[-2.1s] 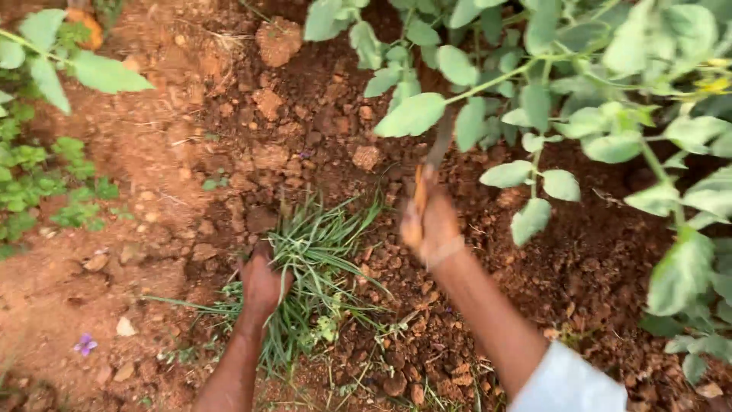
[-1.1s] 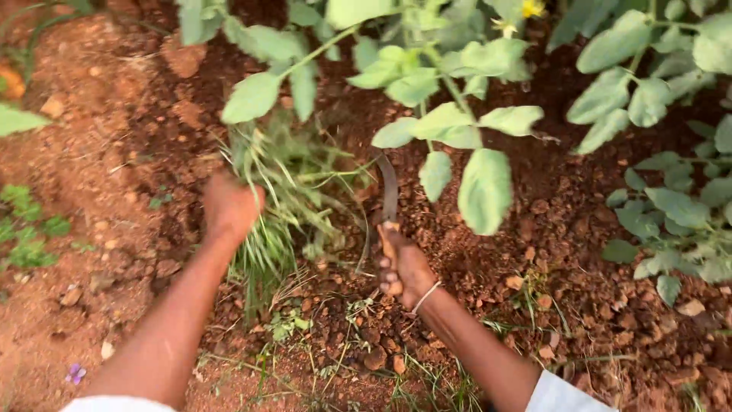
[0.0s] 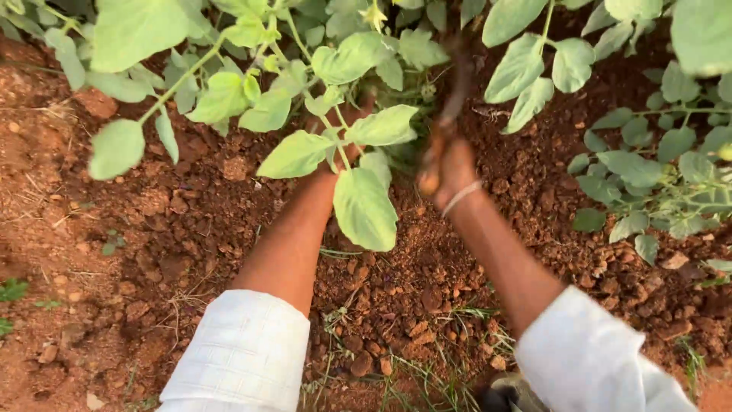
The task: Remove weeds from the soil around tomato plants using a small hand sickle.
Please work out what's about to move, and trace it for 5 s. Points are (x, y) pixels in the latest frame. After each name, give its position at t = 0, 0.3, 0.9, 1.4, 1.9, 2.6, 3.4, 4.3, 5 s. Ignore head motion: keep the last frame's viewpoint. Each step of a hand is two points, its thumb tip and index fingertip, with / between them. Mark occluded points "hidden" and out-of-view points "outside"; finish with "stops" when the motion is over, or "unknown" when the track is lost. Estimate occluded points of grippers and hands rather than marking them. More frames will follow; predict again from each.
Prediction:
curved hand sickle with orange handle: (444, 124) (437, 142) (394, 231) (274, 356) (232, 376) (115, 353) (181, 397) outside outside
bunch of long grass weeds: (395, 132) (351, 151) (372, 139) stops
left hand: (376, 115)/(366, 102) (342, 114)/(334, 108) (258, 287)/(229, 240) (197, 399)/(188, 398) outside outside outside outside outside
right hand: (444, 126)/(422, 126) (423, 159)/(400, 162) (414, 247)/(399, 246) (283, 370)/(294, 367) (231, 383)/(256, 389) (117, 353)/(142, 357) (193, 401)/(212, 397) outside outside

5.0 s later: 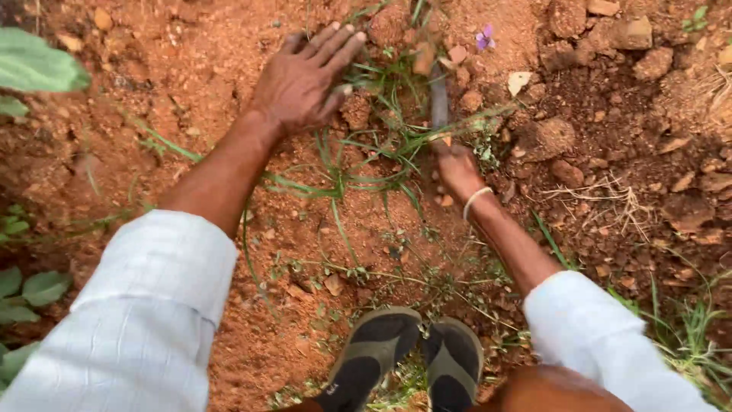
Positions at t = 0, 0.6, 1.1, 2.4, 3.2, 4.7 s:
curved hand sickle with orange handle: (440, 126) (476, 151) (520, 188) (433, 195) (475, 174) outside
small grass tuft: (395, 82) (388, 78) (388, 103) (421, 86) stops
small grass tuft: (337, 187) (337, 187) (337, 187) (366, 176) (412, 174) (401, 179)
left hand: (355, 90)/(363, 37) (358, 88)/(361, 31) (355, 90)/(359, 42) (355, 92)/(359, 44) (358, 93)/(361, 41) (359, 82)/(358, 23)
right hand: (451, 166)/(443, 172) (470, 165)/(469, 183) (528, 206)/(523, 215) (444, 214)/(445, 236) (475, 195)/(472, 192) (471, 9)/(457, 31)

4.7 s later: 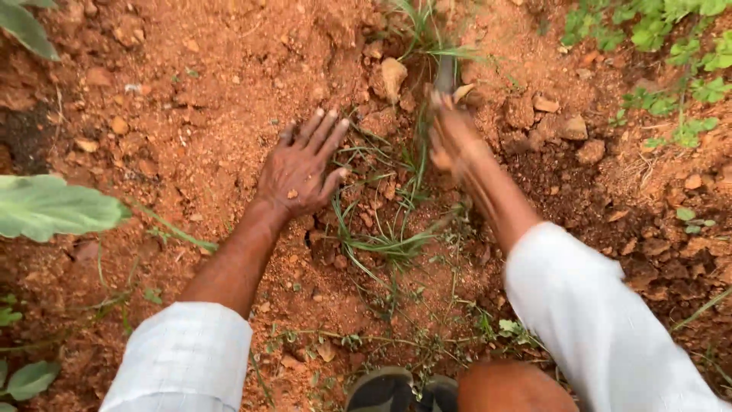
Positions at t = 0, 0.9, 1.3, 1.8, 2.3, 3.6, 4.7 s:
curved hand sickle with orange handle: (444, 89) (487, 125) (540, 167) (609, 212) (647, 217) (688, 334) outside
bushy grass tuft: (426, 34) (434, 54) (455, 71) stops
left hand: (348, 172)/(345, 123) (346, 172)/(344, 124) (344, 172)/(347, 123) (523, 144)/(550, 119) (603, 165)/(648, 169) outside outside
right hand: (441, 108)/(430, 124) (477, 135)/(465, 144) (527, 170)/(513, 199) (591, 218)/(571, 226) (629, 230)/(594, 242) (668, 328)/(641, 329) outside

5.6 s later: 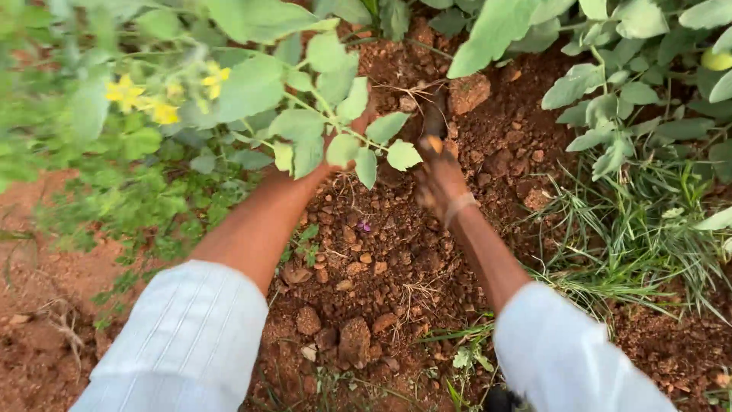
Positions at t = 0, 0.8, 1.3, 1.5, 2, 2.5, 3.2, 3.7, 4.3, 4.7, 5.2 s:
curved hand sickle with orange handle: (432, 130) (440, 130) (516, 127) (477, 191) (455, 165) (396, 188) (410, 241) (379, 254) (391, 193) (380, 252) (336, 225)
branching weed with clover-like leaves: (120, 177) (120, 177) (120, 177) (120, 177) (120, 177) (120, 177) (120, 177) (120, 177) (89, 210) (51, 248) (47, 252)
thin grass sprig: hidden hidden (413, 118) (417, 170) (416, 242) (422, 233) stops
left hand: (336, 104)/(327, 97) (391, 76)/(390, 67) (434, 135)/(441, 117) (422, 138)/(426, 135) (401, 200)/(405, 203) (315, 166)/(314, 122) (286, 214)/(291, 173) (278, 225)/(262, 168) (210, 215)/(220, 181) (200, 217)/(189, 184) (171, 202)/(164, 191)
right hand: (426, 147)/(423, 158) (429, 144)/(421, 154) (496, 139)/(487, 150) (468, 193)/(471, 199) (450, 178)/(466, 168) (392, 193)/(393, 182) (405, 254)/(408, 254) (379, 264)/(387, 254) (371, 224)/(384, 206) (374, 266)/(384, 250) (326, 254)/(332, 251)

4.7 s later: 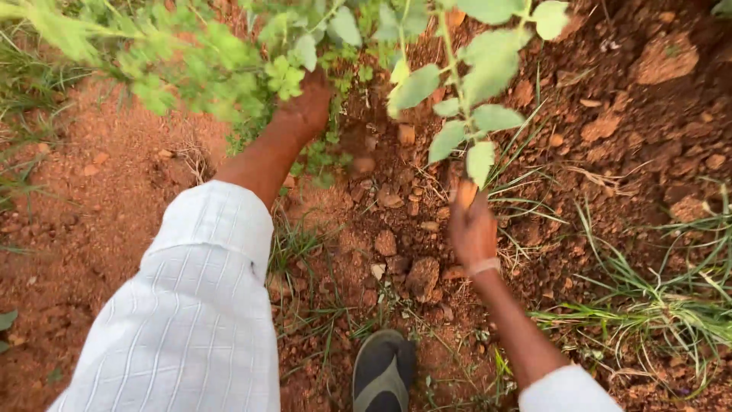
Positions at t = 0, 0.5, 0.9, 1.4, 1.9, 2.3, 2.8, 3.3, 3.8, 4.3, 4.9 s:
curved hand sickle with orange handle: (467, 185) (434, 149) (396, 123) (391, 124) (385, 122) (423, 133) (389, 187) (372, 160) (364, 133) (364, 100) (401, 98)
branching weed with clover-like leaves: (234, 69) (223, 79) (236, 76) (250, 66) (250, 57) (242, 75) (234, 157) (237, 164) (240, 164) (240, 168) (255, 156)
left hand: (319, 106)/(319, 74) (298, 87)/(295, 75) (294, 83)/(296, 83) (300, 75)/(297, 58) (306, 65)/(303, 62) (271, 96)/(265, 92) (265, 160)/(268, 128) (278, 177)/(275, 151) (284, 178)/(280, 152) (281, 173)/(281, 148) (291, 162)/(294, 152)
right hand: (457, 194)/(469, 187) (417, 171)/(421, 173) (393, 136)/(401, 137) (386, 135)/(396, 143) (381, 141)/(388, 159) (407, 157)/(408, 167) (388, 197)/(400, 188) (370, 162)/(382, 157) (358, 143)/(367, 139) (354, 124)/(362, 114) (395, 123)/(410, 120)

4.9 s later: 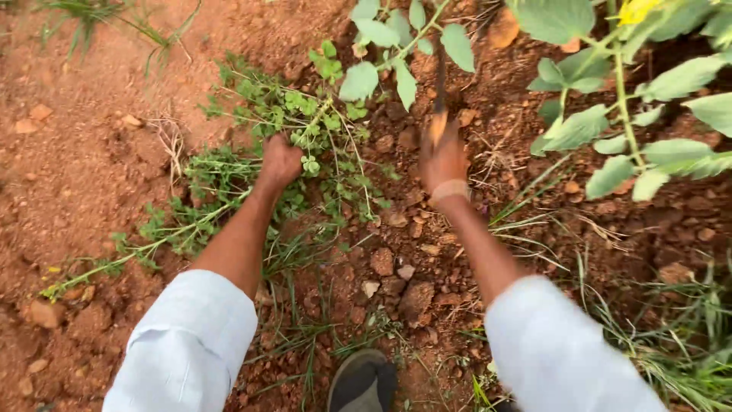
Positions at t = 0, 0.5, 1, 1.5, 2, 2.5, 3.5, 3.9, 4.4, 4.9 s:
curved hand sickle with orange handle: (440, 111) (469, 135) (490, 159) (468, 149) (486, 147) (502, 146) (608, 44) (596, 46) (580, 47) (564, 49)
branching weed with clover-like leaves: (265, 149) (316, 131) (347, 145) (343, 146) (348, 133) (342, 141) (326, 157) (328, 157) (316, 153) (313, 160)
left hand: (292, 152)/(295, 140) (338, 156)/(337, 120) (374, 159)/(366, 157) (378, 157)/(365, 125) (382, 143)/(378, 121) (377, 138)/(370, 120) (398, 154)/(407, 139) (408, 138)/(420, 130) (392, 139)/(406, 142) (382, 139)/(390, 131)
right hand: (430, 138)/(443, 136) (458, 151)/(472, 148) (484, 169)/(502, 150) (459, 157)/(464, 155) (466, 170)/(471, 164) (472, 195)/(479, 185) (612, 47)/(585, 40) (617, 6)/outside (533, 43)/(518, 27) (566, 54)/(556, 36)

